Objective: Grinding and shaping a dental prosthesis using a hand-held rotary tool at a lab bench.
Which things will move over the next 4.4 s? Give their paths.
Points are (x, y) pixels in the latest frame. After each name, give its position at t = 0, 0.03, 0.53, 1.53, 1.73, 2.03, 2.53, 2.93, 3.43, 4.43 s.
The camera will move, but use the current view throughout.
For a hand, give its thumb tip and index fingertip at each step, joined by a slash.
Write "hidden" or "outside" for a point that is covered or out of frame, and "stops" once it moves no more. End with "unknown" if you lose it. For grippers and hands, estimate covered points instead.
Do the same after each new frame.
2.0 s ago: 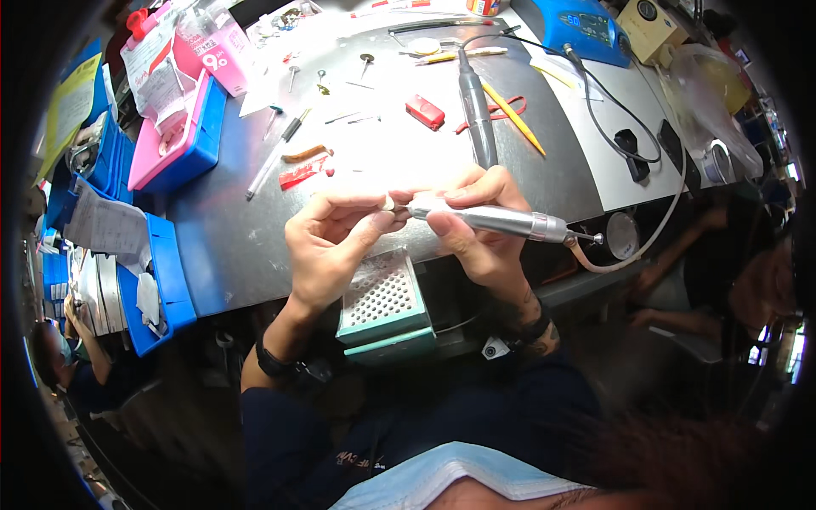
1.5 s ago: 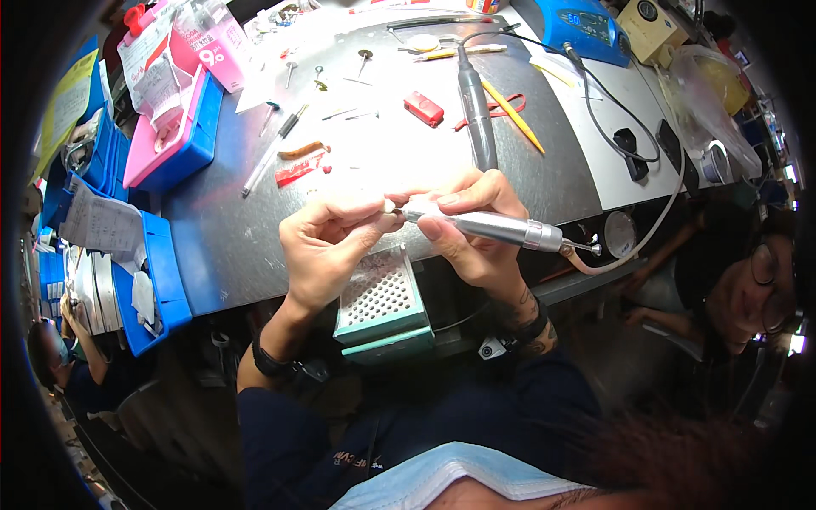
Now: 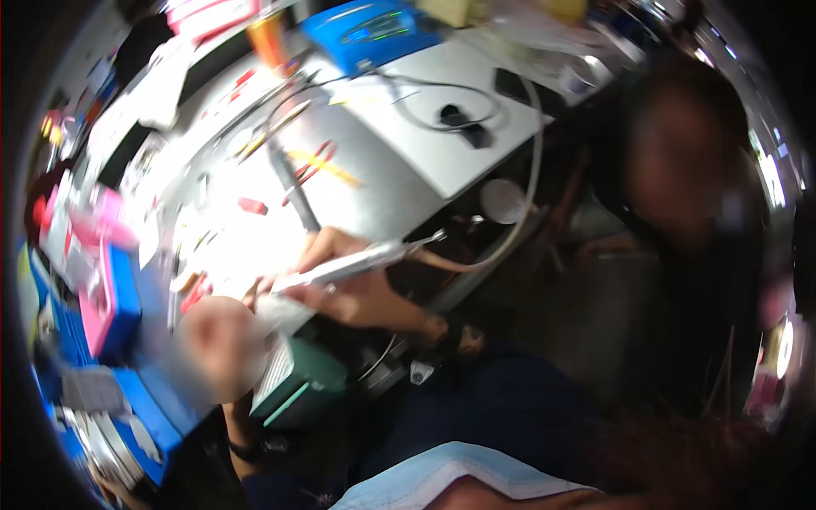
silver rotary handpiece with hose: (347, 265) (354, 267) (424, 281) (427, 268) (428, 266) (423, 263) (297, 256) (305, 269) (303, 285) (302, 291)
left hand: (234, 310)/(227, 300) (229, 310)/(222, 300) (282, 255)/(272, 239) (263, 202)/(250, 189) (228, 230)/(217, 216) (215, 300)/(209, 290) (245, 308)/(240, 286) (248, 318)/(243, 296) (252, 325)/(242, 315) unknown
right hand: (293, 293)/(308, 271) (300, 296)/(314, 273) (392, 315)/(392, 297) (454, 307)/(444, 287) (413, 313)/(409, 293) (382, 297)/(385, 277) (277, 275)/(280, 255) (278, 287)/(283, 267) (266, 313)/(271, 287) (264, 318)/(270, 298)

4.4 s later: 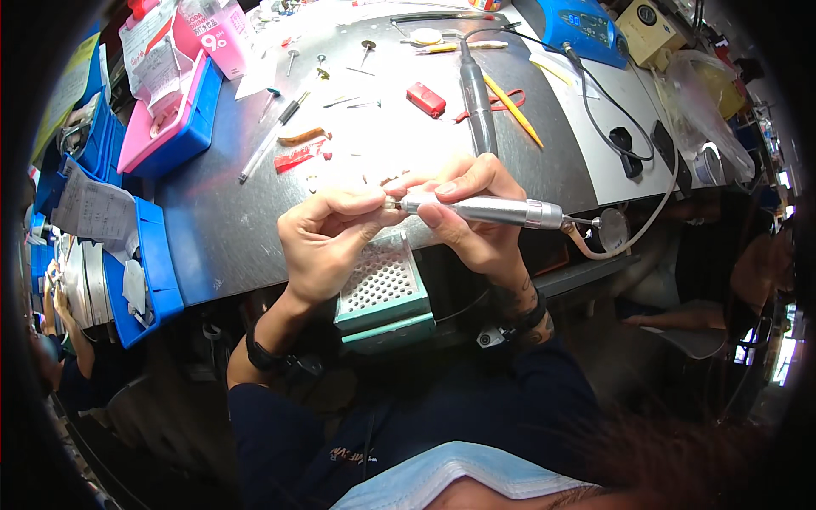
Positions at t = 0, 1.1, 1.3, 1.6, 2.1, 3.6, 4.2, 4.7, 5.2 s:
silver rotary handpiece with hose: (490, 209) (493, 204) (496, 203) (503, 192) (497, 201) (501, 204) (494, 225) stops
right hand: (422, 213)/(445, 196) (429, 207)/(451, 189) (432, 205)/(454, 190) (443, 195)/(465, 176) (430, 204)/(453, 186) (435, 205)/(463, 189) (414, 221)/(445, 199) (412, 225)/(443, 203) (417, 219)/(441, 205)

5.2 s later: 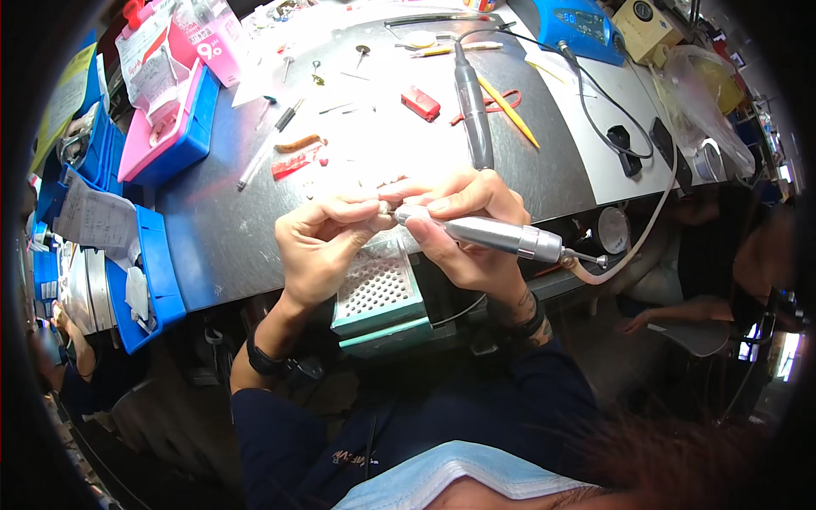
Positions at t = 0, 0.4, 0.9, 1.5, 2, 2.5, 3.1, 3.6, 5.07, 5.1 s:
silver rotary handpiece with hose: (486, 233) (504, 218) (492, 230) (483, 236) (485, 233) (540, 189) (469, 166) (568, 251) hidden hidden
small white dental crown: (384, 207) (383, 199) (382, 207) (384, 212) (382, 214) (355, 205) hidden hidden hidden hidden
left hand: (374, 223)/(374, 210) (377, 216)/(375, 196) (383, 224)/(375, 200) (383, 227)/(372, 208) (385, 228)/(372, 211) (353, 213)/(341, 199) (384, 192)/(375, 166) (497, 180)/(489, 160) (488, 142)/(467, 126) (488, 142)/(467, 127)
right hand: (413, 223)/(437, 210) (427, 218)/(456, 199) (413, 225)/(445, 205) (407, 227)/(432, 210) (416, 223)/(438, 209) (492, 178)/(475, 175) (427, 180)/(429, 147) (547, 220)/(542, 210) (626, 221)/(621, 206) (626, 221)/(621, 207)

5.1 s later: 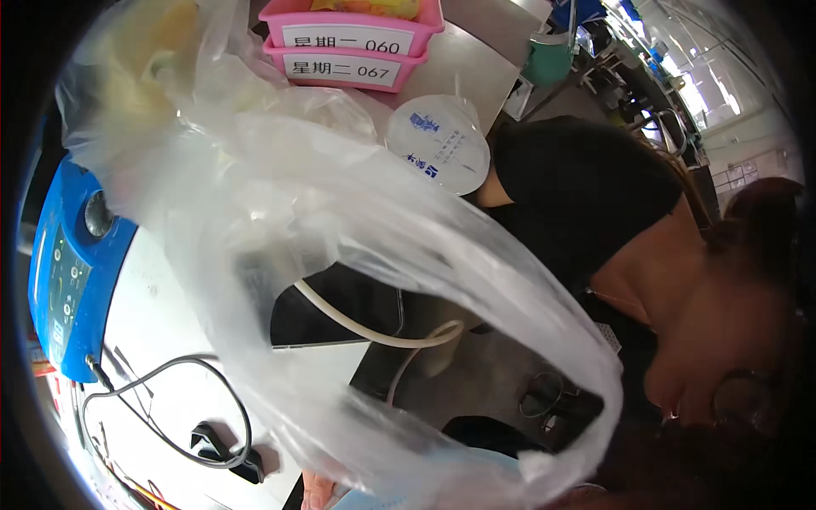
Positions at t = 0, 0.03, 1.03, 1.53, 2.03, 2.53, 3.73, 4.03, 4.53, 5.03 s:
left hand: (188, 504)/(172, 493) (188, 505)/(173, 494) outside outside outside outside outside outside outside outside
right hand: (315, 497)/(297, 484) (317, 496)/(299, 483) outside outside outside outside outside outside outside outside

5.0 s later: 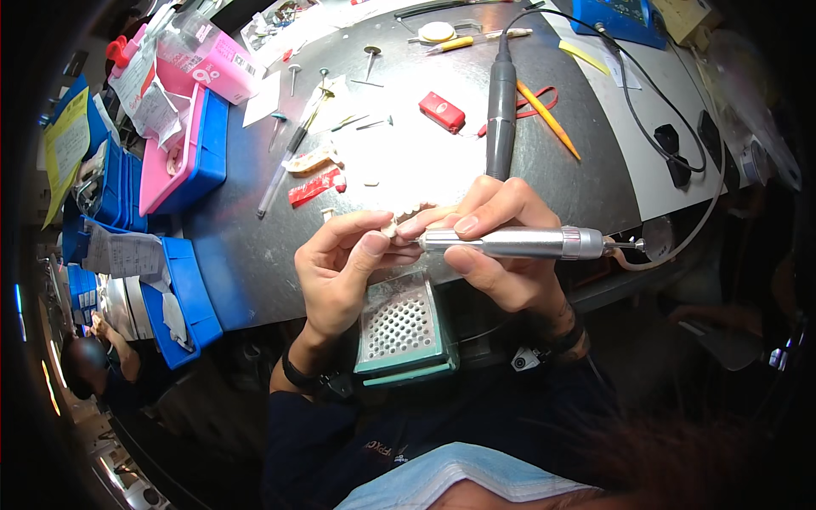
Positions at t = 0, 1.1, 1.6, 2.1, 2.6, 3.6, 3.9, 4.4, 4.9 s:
silver rotary handpiece with hose: (516, 242) (479, 219) (476, 209) (488, 214) (494, 218) (491, 220) (505, 229) (511, 247) (504, 251)
left hand: (380, 242)/(385, 211) (355, 221)/(342, 193) (353, 214)/(346, 192) (357, 220)/(352, 203) (372, 238)/(363, 208) (358, 226)/(355, 204) (381, 235)/(376, 214) (394, 248)/(394, 229) (396, 253)/(390, 235)
right hand: (446, 260)/(465, 229) (419, 256)/(433, 221) (416, 254)/(425, 216) (422, 249)/(430, 219) (426, 256)/(433, 225) (424, 254)/(433, 227) (446, 246)/(451, 219) (448, 257)/(468, 229) (436, 262)/(459, 235)

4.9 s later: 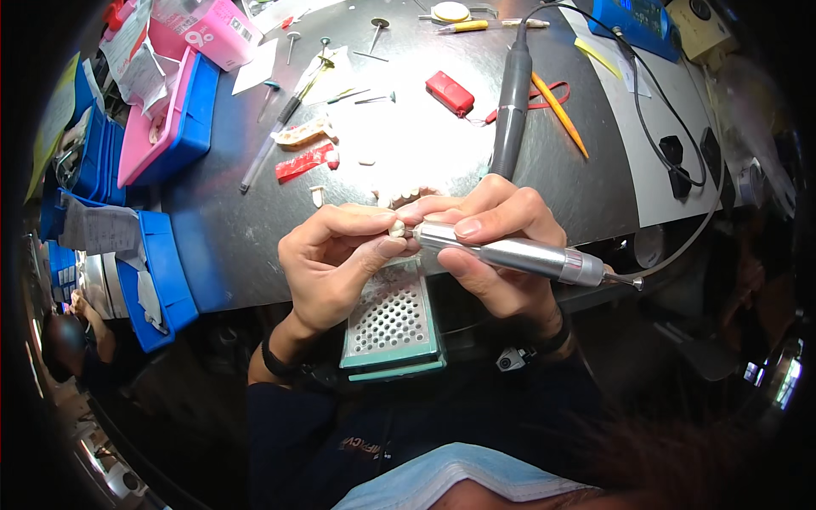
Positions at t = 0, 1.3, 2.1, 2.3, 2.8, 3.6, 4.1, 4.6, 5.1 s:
silver rotary handpiece with hose: (514, 252) (509, 257) (513, 254) (509, 254) (513, 255) (585, 308) (589, 326) (600, 323) (597, 320)
small white dental crown: (396, 229) (391, 226) (394, 227) (392, 227) (392, 229) (342, 208) (337, 208) stops
phone in pink case: hidden hidden hidden hidden hidden (548, 279) (570, 251) stops
left hand: (391, 243)/(386, 223) (388, 243)/(381, 222) (390, 245)/(382, 223) (387, 244)/(382, 222) (390, 247)/(383, 224) (340, 222)/(341, 190) (323, 218)/(329, 184) (325, 221)/(330, 187) (330, 221)/(333, 187)
right hand: (439, 259)/(467, 231) (429, 257)/(460, 232) (433, 255)/(466, 230) (430, 255)/(462, 232) (431, 256)/(464, 234) (574, 312)/(583, 305) (577, 327)/(587, 315) (587, 322)/(592, 312) (585, 323)/(589, 313)

